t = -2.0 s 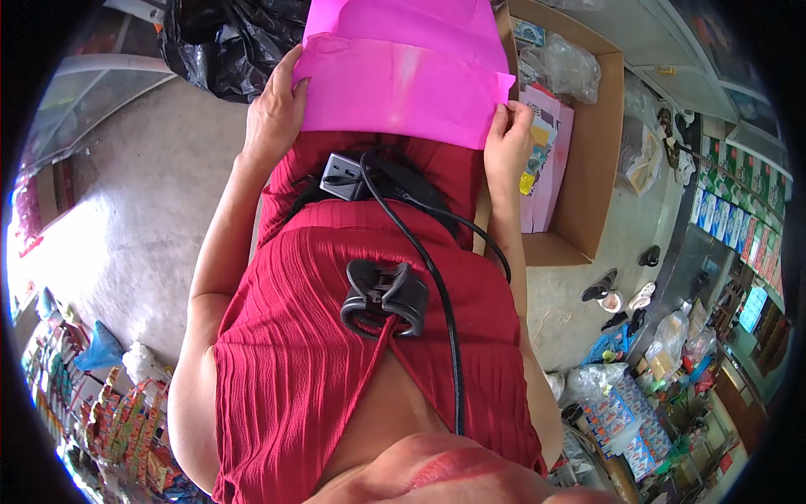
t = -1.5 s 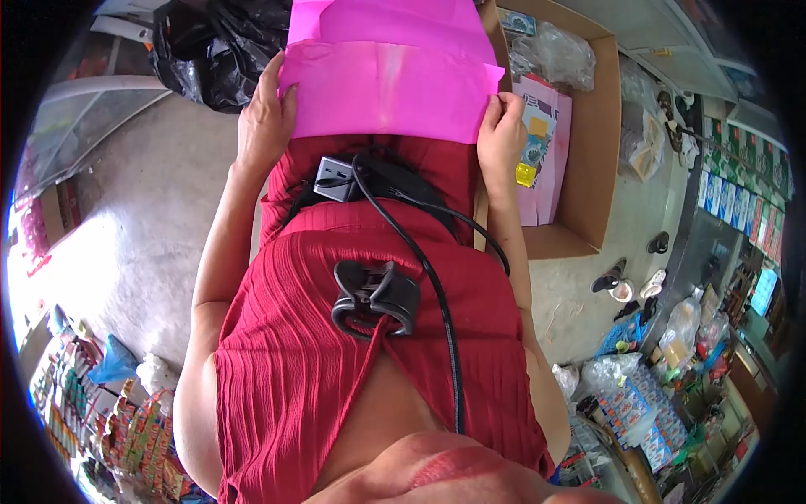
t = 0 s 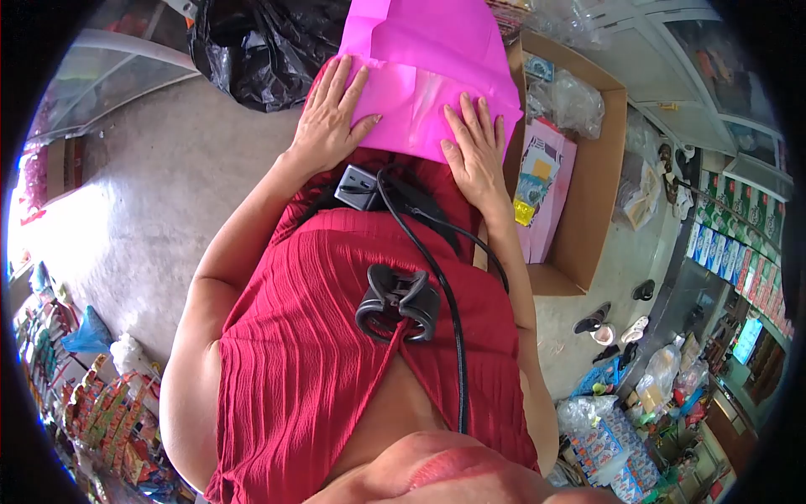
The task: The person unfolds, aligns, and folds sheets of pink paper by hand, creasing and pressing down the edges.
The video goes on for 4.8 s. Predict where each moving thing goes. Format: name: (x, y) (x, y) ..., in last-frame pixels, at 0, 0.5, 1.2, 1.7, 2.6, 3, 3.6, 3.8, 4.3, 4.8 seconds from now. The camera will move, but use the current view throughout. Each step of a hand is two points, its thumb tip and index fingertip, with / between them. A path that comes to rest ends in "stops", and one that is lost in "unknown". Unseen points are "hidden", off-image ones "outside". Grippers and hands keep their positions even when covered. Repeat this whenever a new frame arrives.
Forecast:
bright pink paper sheet: (426, 76) (435, 90) (444, 89) (453, 85) (454, 89) (455, 90) (449, 99) (446, 100) (445, 99) (438, 98)
left hand: (374, 115)/(365, 66) (376, 125)/(369, 74) (388, 9)/(373, 1) outside outside outside outside outside outside (400, 7)/outside
right hand: (441, 142)/(447, 107) (537, 94)/(558, 87) (540, 65)/(537, 57) (555, 69)/(551, 59) (562, 79)/(556, 69) (567, 72)/(562, 61) (575, 81)/(564, 71) (571, 82)/(560, 78) (567, 84)/(558, 80) (564, 82)/(552, 76)

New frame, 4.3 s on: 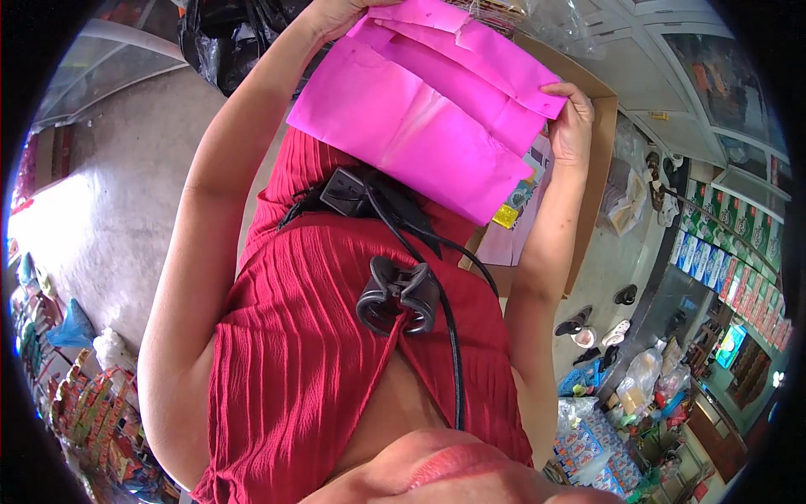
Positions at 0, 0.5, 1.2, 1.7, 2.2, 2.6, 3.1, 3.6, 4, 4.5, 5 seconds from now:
bright pink paper sheet: (431, 101) (425, 99) (426, 100) (422, 97) (421, 97) (420, 100) (415, 93) (415, 95) (418, 94) (420, 83) (414, 85)
left hand: outside (391, 5)/outside (386, 12)/outside (381, 11)/outside (375, 16)/(383, 1) (381, 18)/(389, 2) outside outside (366, 5)/(370, 1) outside outside
right hand: (558, 90)/(548, 86) (555, 88)/(543, 82) (568, 93)/(559, 71) (525, 89)/(549, 66) (523, 91)/(550, 65) (499, 39)/(505, 19) (464, 19)/(466, 14) (523, 60)/(519, 48) (428, 187)/(422, 155) (456, 163)/(440, 128) (432, 182)/(431, 133)

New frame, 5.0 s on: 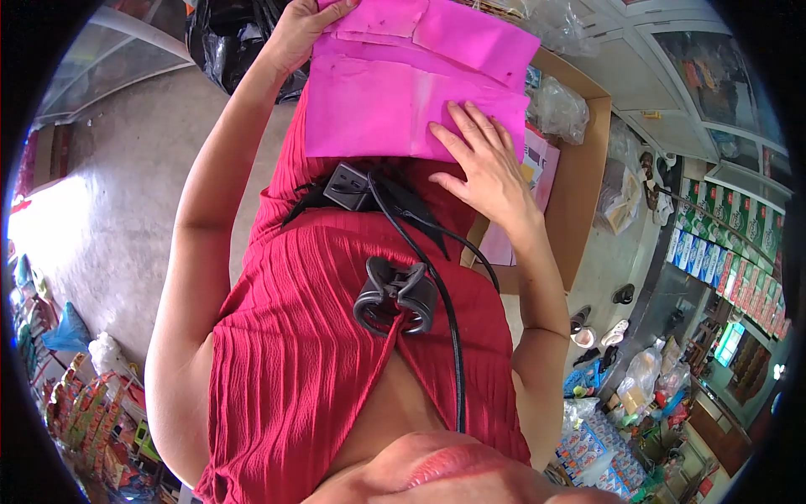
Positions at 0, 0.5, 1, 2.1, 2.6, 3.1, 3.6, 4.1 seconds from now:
bright pink paper sheet: (422, 78) (423, 76) (422, 79) (423, 112) (422, 112) (416, 88) (411, 102) (427, 97)
purple patterned paper bundle with gold foil: (535, 161) (535, 161) (535, 161) (535, 161) (535, 161) (535, 161) (520, 188) (533, 178)
left hand: outside (362, 3)/outside (366, 13)/(372, 5) (347, 146)/(360, 132) (337, 124)/(357, 105) (341, 12)/(345, 8) (336, 9)/(344, 4) (365, 6)/(369, 1)
right hand: (438, 173)/(438, 124) (416, 96)/(424, 65) (426, 136)/(444, 90) (530, 119)/(528, 124) (523, 130)/(518, 131) (507, 130)/(522, 114) (500, 212)/(506, 217) (536, 215)/(538, 212)

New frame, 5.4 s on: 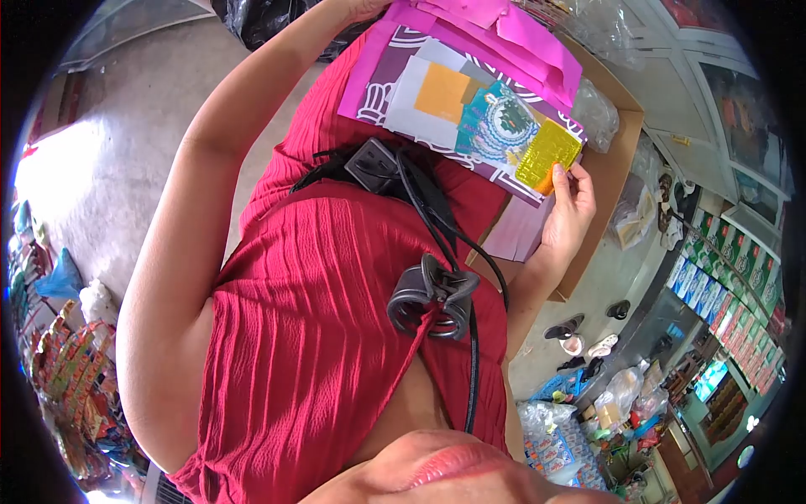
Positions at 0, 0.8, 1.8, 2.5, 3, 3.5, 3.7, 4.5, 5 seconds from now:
bright pink paper sheet: (469, 53) (486, 58) (489, 46) (490, 46) (496, 44) (499, 39) (503, 41) (495, 72) (473, 103)
purple patterned paper bundle with gold foil: (463, 116) (463, 109) (469, 108) (467, 109) (471, 108) (472, 104) (472, 105) (466, 120) (445, 146)
left hand: outside outside outside outside outside outside outside (386, 47)/(396, 38) (366, 120)/(389, 100)
right hand: (560, 165)/(562, 159) (548, 158)/(565, 145) (588, 70)/(573, 70) (597, 67)/(595, 67) (604, 64)/(602, 64) (616, 57)/(613, 63) (607, 59)/(611, 63) (576, 156)/(582, 150) (511, 192)/(535, 168)

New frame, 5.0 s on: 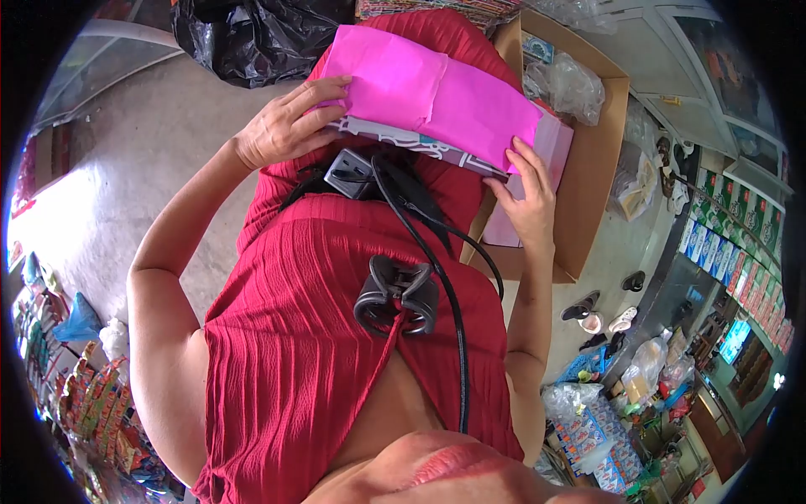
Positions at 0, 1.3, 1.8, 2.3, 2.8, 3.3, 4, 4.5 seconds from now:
bright pink paper sheet: (432, 96) (429, 84) (418, 73) (429, 69) (432, 77) (428, 67) stops
purple patterned paper bundle with gold foil: (416, 144) (413, 130) (396, 118) (407, 99) (409, 103) (406, 96) (408, 98) (413, 95)
left hand: (331, 133)/(345, 109) (319, 110)/(332, 96) (311, 120)/(323, 96) (45, 351)/(47, 359) (178, 143)/(196, 138) unknown
right hand: (490, 179)/(510, 150) (472, 168)/(493, 139) (446, 138)/(442, 82) (448, 132)/(457, 85) (445, 134)/(463, 90) (447, 126)/(459, 81) stops

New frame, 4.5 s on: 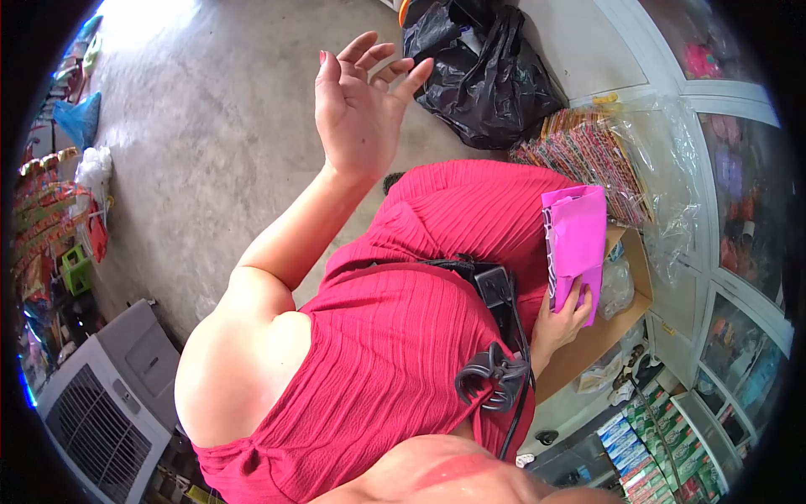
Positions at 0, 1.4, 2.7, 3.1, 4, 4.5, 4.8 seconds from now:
bright pink paper sheet: (577, 249) (591, 248) (576, 254) (581, 260) (580, 269) (581, 264) (604, 287)
purple patterned paper bundle with gold foil: (550, 255) (569, 249) (625, 280) (617, 377) hidden hidden hidden
left hand: (319, 55)/(378, 32) (561, 192)/(563, 182) (567, 224)/(575, 213) (559, 213)/(570, 203) (565, 221)/(573, 210) (562, 216)/(568, 204) (545, 181)/(543, 174)
right hand: (550, 289)/(582, 275) (569, 291)/(597, 278) (623, 323)/(630, 320) (610, 401)/(615, 399) (569, 331)/(569, 324) (564, 325)/(569, 321) (573, 363)/(582, 361)

